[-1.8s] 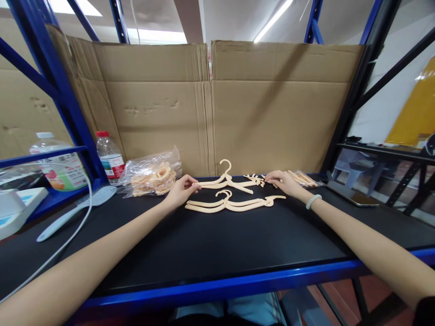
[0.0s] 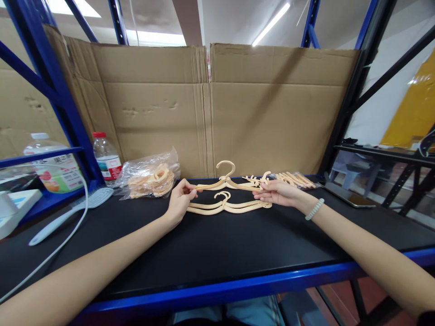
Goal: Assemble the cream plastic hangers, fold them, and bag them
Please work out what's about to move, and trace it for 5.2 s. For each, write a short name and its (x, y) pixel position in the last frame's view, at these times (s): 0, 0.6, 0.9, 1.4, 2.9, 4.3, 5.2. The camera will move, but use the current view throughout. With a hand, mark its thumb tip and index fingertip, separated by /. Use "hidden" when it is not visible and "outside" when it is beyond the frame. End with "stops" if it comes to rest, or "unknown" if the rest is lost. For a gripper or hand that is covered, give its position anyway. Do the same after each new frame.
cream plastic hanger: (226, 180) (227, 180) (227, 180) (225, 174) (224, 200) stops
curved cream hanger extension: (265, 177) (265, 175) (266, 175) (269, 174) (270, 197) (267, 195) hidden
left hand: (198, 192)/(192, 192) (199, 193)/(193, 192) (199, 193)/(193, 193) (202, 190)/(199, 188) (193, 212)/(193, 213) (193, 200)/(194, 205) (196, 197)/(199, 191)
right hand: (259, 185)/(261, 188) (257, 186)/(261, 188) (257, 188)/(261, 188) (258, 186)/(262, 185) (271, 203)/(271, 201) (265, 191)/(262, 193) (262, 189)/(259, 191)

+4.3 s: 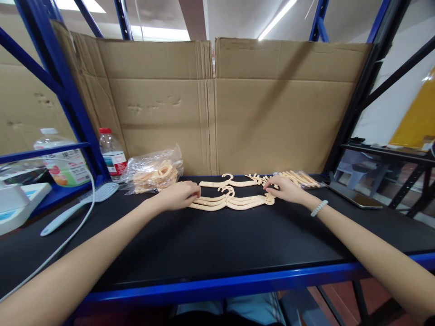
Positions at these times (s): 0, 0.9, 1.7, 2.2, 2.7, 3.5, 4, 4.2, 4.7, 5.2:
cream plastic hanger: (228, 183) (228, 183) (228, 183) (228, 183) (227, 183) (223, 175) (220, 163) (224, 165) (228, 172) (230, 174)
curved cream hanger extension: hidden hidden hidden hidden (274, 182) (271, 181) (277, 179) (276, 178) (271, 177) (268, 164)
left hand: (196, 196)/(197, 201) (198, 193)/(202, 188) (199, 186)/(204, 180) (200, 187)/(203, 187) (200, 188)/(202, 187) (198, 182)/(192, 182) (195, 180)/(191, 182) (198, 183)/(193, 185) (200, 186)/(195, 187) (200, 187)/(196, 187)
right hand: (268, 189)/(265, 191) (265, 187)/(261, 189) (258, 186)/(253, 184) (278, 180)/(275, 181) (276, 186)/(270, 188) (275, 184)/(269, 187) (275, 172)/(270, 172) (275, 172)/(268, 171) (270, 173)/(266, 172) (265, 180)/(267, 177)

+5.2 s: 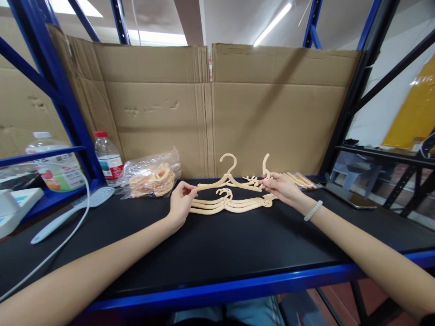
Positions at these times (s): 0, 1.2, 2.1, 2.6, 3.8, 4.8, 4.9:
cream plastic hanger: (228, 177) (230, 180) (232, 177) (230, 179) (224, 190) (225, 198) (225, 198)
curved cream hanger extension: (265, 167) (269, 178) (269, 175) (269, 173) (278, 184) (272, 196) (272, 196)
left hand: (199, 190)/(194, 190) (199, 190)/(195, 190) (200, 190)/(196, 191) (208, 196)/(208, 194) (197, 203)/(195, 205) (198, 217)/(196, 216) (198, 215)/(196, 214)
right hand: (263, 182)/(265, 179) (263, 190)/(266, 192) (259, 188)/(265, 186) (260, 186)/(266, 184) (273, 190)/(269, 186) (271, 211)/(274, 207) (270, 206)/(273, 204)

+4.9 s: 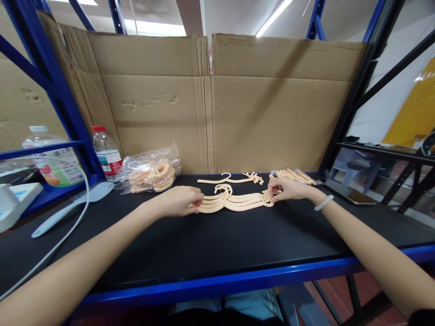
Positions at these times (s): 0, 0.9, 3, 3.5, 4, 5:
curved cream hanger extension: hidden hidden (274, 179) (274, 179) (274, 179) (247, 164)
left hand: (197, 211)/(196, 210) (198, 205)/(202, 199) (204, 202)/(202, 203) (204, 200)/(204, 199) (202, 186)/(204, 184) (207, 179)/(210, 181)
right hand: (269, 202)/(272, 200) (268, 198)/(265, 194) unknown

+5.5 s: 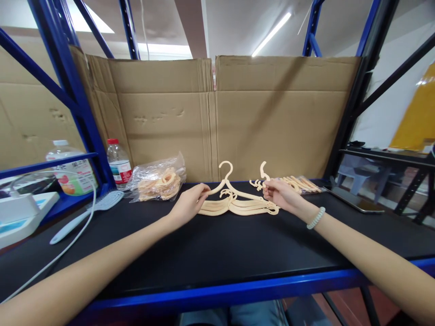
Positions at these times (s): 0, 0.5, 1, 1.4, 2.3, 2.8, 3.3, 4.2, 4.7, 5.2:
cream plastic hanger: (226, 182) (223, 192) (226, 194) (226, 195) (226, 195) (224, 188) (223, 185) (230, 198) (229, 195) (229, 193)
curved cream hanger extension: (263, 172) (262, 173) (274, 181) (271, 183) (273, 181) (276, 181) (276, 184) (274, 197) (273, 195) (273, 193)
left hand: (207, 194)/(209, 192) (207, 203)/(212, 202) (207, 204)/(212, 203) (207, 204)/(213, 203) (207, 204)/(212, 203) (208, 204)/(214, 202) (205, 198)/(209, 197) (211, 217)/(216, 210) (214, 212)/(216, 200) (212, 210)/(215, 199)
right hand: (264, 181)/(268, 184) (264, 190)/(263, 184) (266, 196)/(267, 194) (264, 197)/(268, 199) (259, 196)/(266, 194) (260, 192)/(266, 193) (278, 183)/(275, 182) (266, 203)/(262, 197) (249, 210)/(247, 196) (248, 208)/(247, 195)

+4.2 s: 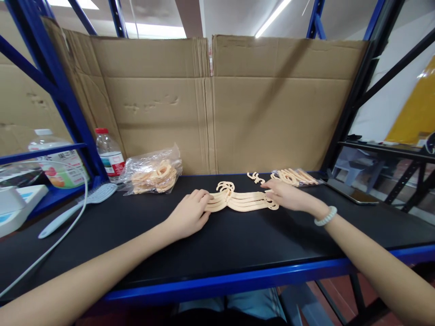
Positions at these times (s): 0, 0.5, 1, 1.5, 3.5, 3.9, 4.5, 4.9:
cream plastic hanger with extension: (226, 205) (226, 199) (226, 198) (230, 197) stops
cream plastic hanger with extension: (226, 201) (226, 197) (226, 195) (230, 193) stops
curved cream hanger extension: (276, 176) (276, 176) (276, 176) (276, 176) (276, 179) (266, 177) (264, 169) (224, 209)
left hand: (208, 210)/(213, 203) (211, 205)/(213, 193) (209, 203)/(212, 192) (199, 203)/(205, 190) (209, 216)/(217, 221) (210, 216)/(218, 221) (218, 223)/(224, 229) (228, 213)/(227, 209)
right hand: (264, 195)/(260, 190) (246, 203)/(245, 189) (246, 201)/(244, 188) (249, 200)/(248, 187) (284, 178)/(277, 180) (270, 178)/(266, 180) (266, 165)/(267, 168) (226, 212)/(229, 209)

